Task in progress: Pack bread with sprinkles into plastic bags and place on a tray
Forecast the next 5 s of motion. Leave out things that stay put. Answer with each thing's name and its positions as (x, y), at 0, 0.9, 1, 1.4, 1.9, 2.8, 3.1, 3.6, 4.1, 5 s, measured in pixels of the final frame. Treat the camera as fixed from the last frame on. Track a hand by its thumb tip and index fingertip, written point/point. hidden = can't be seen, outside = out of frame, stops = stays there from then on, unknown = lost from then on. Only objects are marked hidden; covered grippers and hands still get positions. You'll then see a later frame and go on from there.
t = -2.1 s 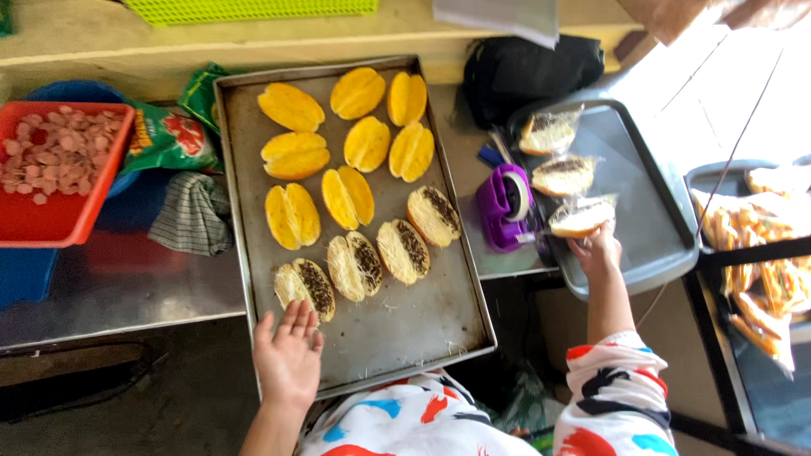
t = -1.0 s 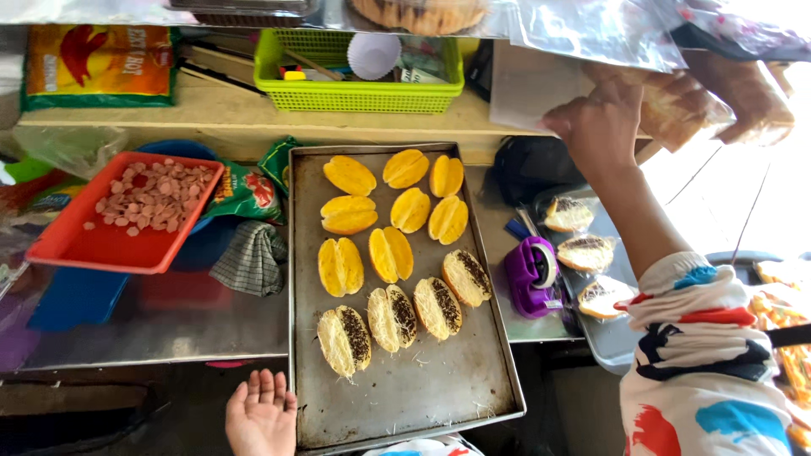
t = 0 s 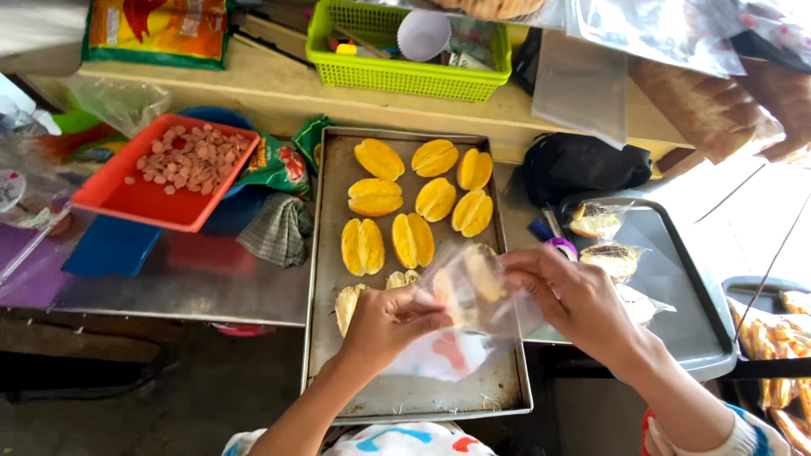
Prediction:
clear plastic bag: (466, 298) (353, 335) (361, 325) (387, 329) (417, 322) (452, 394) (460, 406) (469, 412) (423, 377) (353, 342)
left hand: (449, 322)/(444, 315) (348, 337)/(343, 328) (349, 337)/(343, 330) (382, 340)/(377, 331) (398, 330)/(387, 325) (417, 411)/(409, 327) (424, 413)/(430, 364) (414, 440)/(447, 385) (368, 376)/(394, 350) (305, 359)/(334, 328)
right hand: (524, 276)/(508, 261) (647, 134)/(648, 137) (650, 124)/(649, 127) (481, 273)/(475, 238) (443, 333)/(440, 335) (419, 402)/(391, 378) (417, 410)/(386, 393) (425, 444)/(400, 405) (489, 359)/(469, 360) (502, 275)/(501, 272)

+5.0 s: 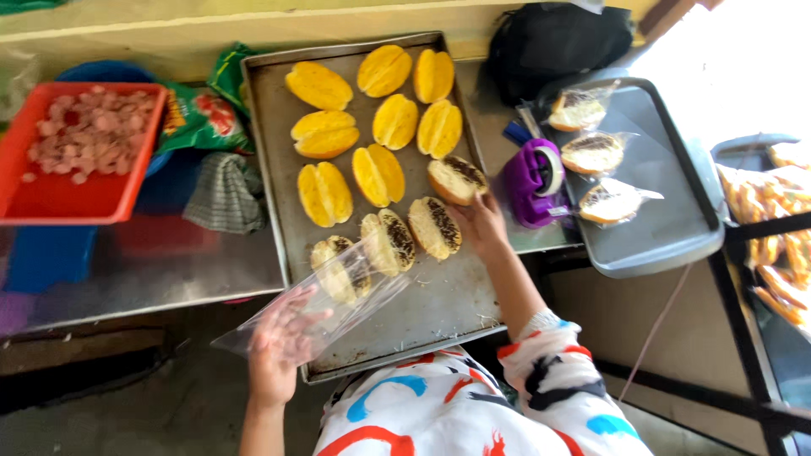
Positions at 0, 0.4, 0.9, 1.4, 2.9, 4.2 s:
bun with chocolate sprinkles and cheese: (457, 180) (475, 199) (459, 262) (427, 283) (420, 268) (417, 289)
clear plastic bag: (323, 301) (348, 283) (398, 284) (417, 289) (418, 257) (426, 282)
left hand: (270, 334)/(301, 291) (289, 308)/(322, 270) (314, 311)/(346, 260) (362, 312)/(382, 264) (390, 246)/(379, 211) (409, 251)/(403, 214)
right hand: (475, 191)/(475, 188) (517, 212)/(501, 189) (503, 246)/(475, 230) (472, 274)/(453, 271) (445, 205)/(430, 208) (453, 223)/(429, 249)

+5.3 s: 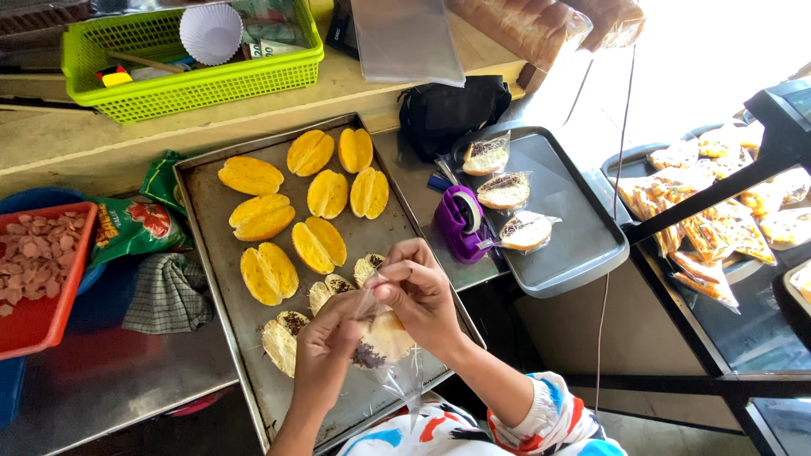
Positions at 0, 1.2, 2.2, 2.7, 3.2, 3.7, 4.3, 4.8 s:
bun with chocolate sprinkles and cheese: (381, 338) (373, 386) (405, 423) (374, 393) (351, 379) (368, 396) (375, 439) (403, 443)
clear plastic bag: (385, 333) (372, 373) (408, 415) (378, 389) (354, 376) (367, 392) (384, 439) (405, 437)
left hand: (352, 318)/(376, 300) (380, 341)/(367, 342) (393, 365)/(387, 375) (354, 345)/(358, 355) (323, 341)/(326, 349) (338, 362)/(346, 379) (360, 390)/(371, 401) (391, 381)/(391, 398)
right hand: (376, 292)/(371, 280) (393, 324)/(403, 334) (429, 396)/(404, 392) (487, 226)/(484, 230) (494, 257)/(493, 263) (479, 268)/(481, 274) (413, 412)/(434, 420) (416, 441)/(443, 422)

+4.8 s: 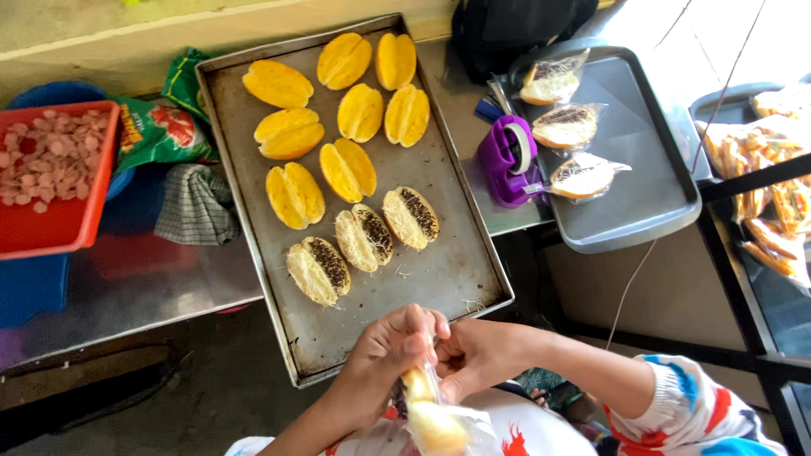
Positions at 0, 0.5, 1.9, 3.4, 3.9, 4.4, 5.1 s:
bun with chocolate sprinkles and cheese: (430, 413) (487, 278) (598, 214) stops
clear plastic bag: (433, 410) (487, 275) (603, 214) stops
clear plastic bag: hidden hidden hidden (380, 305) (371, 268) (397, 283) (428, 322)
left hand: (420, 339)/(418, 352) (443, 214)/(451, 230) (286, 282)/(295, 270) (402, 312)/(401, 277) (368, 280)/(351, 268) (396, 311)/(386, 261) (427, 351)/(423, 291)
right hand: (439, 394)/(467, 376) (534, 250)/(484, 260) (601, 173)/(594, 155) (395, 286)/(374, 269) (407, 264)/(396, 265) (426, 268)/(385, 266) (425, 325)/(399, 312)

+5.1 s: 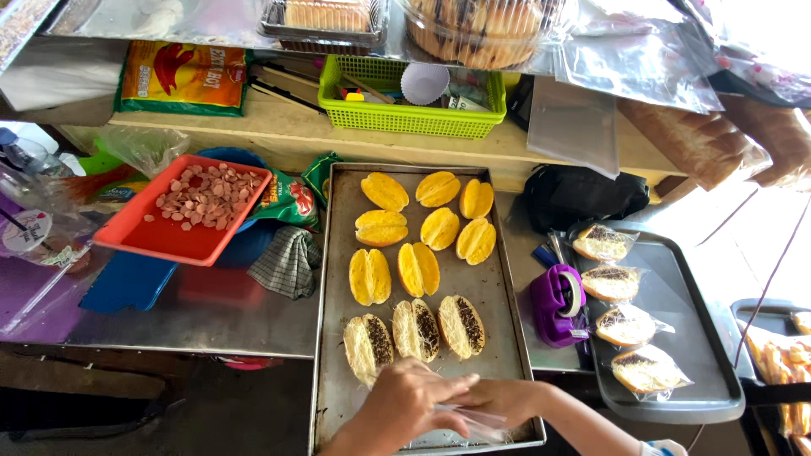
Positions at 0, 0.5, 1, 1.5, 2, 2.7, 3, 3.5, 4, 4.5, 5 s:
bun with chocolate sprinkles and cheese: (461, 326) (461, 326) (461, 326) (461, 326) (461, 326) (466, 308) (491, 296) (468, 328) (421, 364) (410, 367) (424, 349)
clear plastic bag: (469, 415) (482, 443) (476, 431) (480, 443) (401, 375) (357, 348) (368, 349) (416, 347) (435, 361) (434, 356) (440, 332)
left hand: (472, 435)/(474, 382) (463, 416)/(465, 401) (424, 420)/(439, 380) (434, 431)/(457, 399) (359, 369)/(383, 349) (315, 365)/(335, 336) (328, 358)/(352, 334) (364, 357)/(377, 327) (390, 368)/(403, 337) (380, 373)/(398, 332) (422, 445)/(404, 338)
right hand: (463, 420)/(436, 403) (436, 432)/(437, 433) (420, 426)/(413, 427) outside/(421, 450) (510, 344)/(500, 343) (497, 325)/(493, 322) (533, 307)/(524, 304) (512, 307)/(493, 309) (472, 362)/(436, 328) (480, 322)/(470, 312) (482, 310)/(457, 300)

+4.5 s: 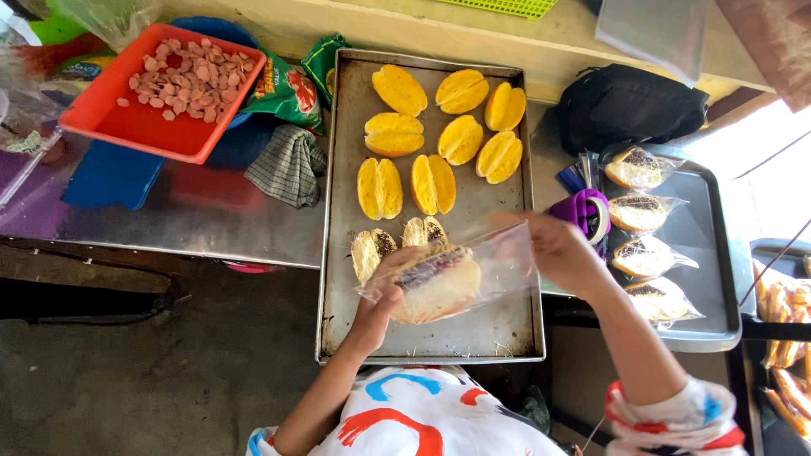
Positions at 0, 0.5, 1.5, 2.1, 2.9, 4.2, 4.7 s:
bun with chocolate sprinkles and cheese: (435, 284) (454, 267) (450, 286) (450, 292) (458, 294) (446, 340) (448, 346)
clear plastic bag: (454, 274) (464, 249) (448, 270) (444, 272) (456, 281) (445, 333) (446, 339)
left hand: (398, 287)/(415, 247) (443, 361)/(425, 253) (435, 238)/(444, 229) (439, 235)/(439, 218) (441, 245)/(456, 252) (448, 292)/(457, 286) (450, 300)/(459, 300)
right hand: (508, 242)/(497, 230) (509, 229)/(481, 216) (493, 224)/(476, 242) (481, 229)/(458, 241) (470, 230)/(464, 227) (464, 289)/(462, 291) (454, 302)/(455, 293)

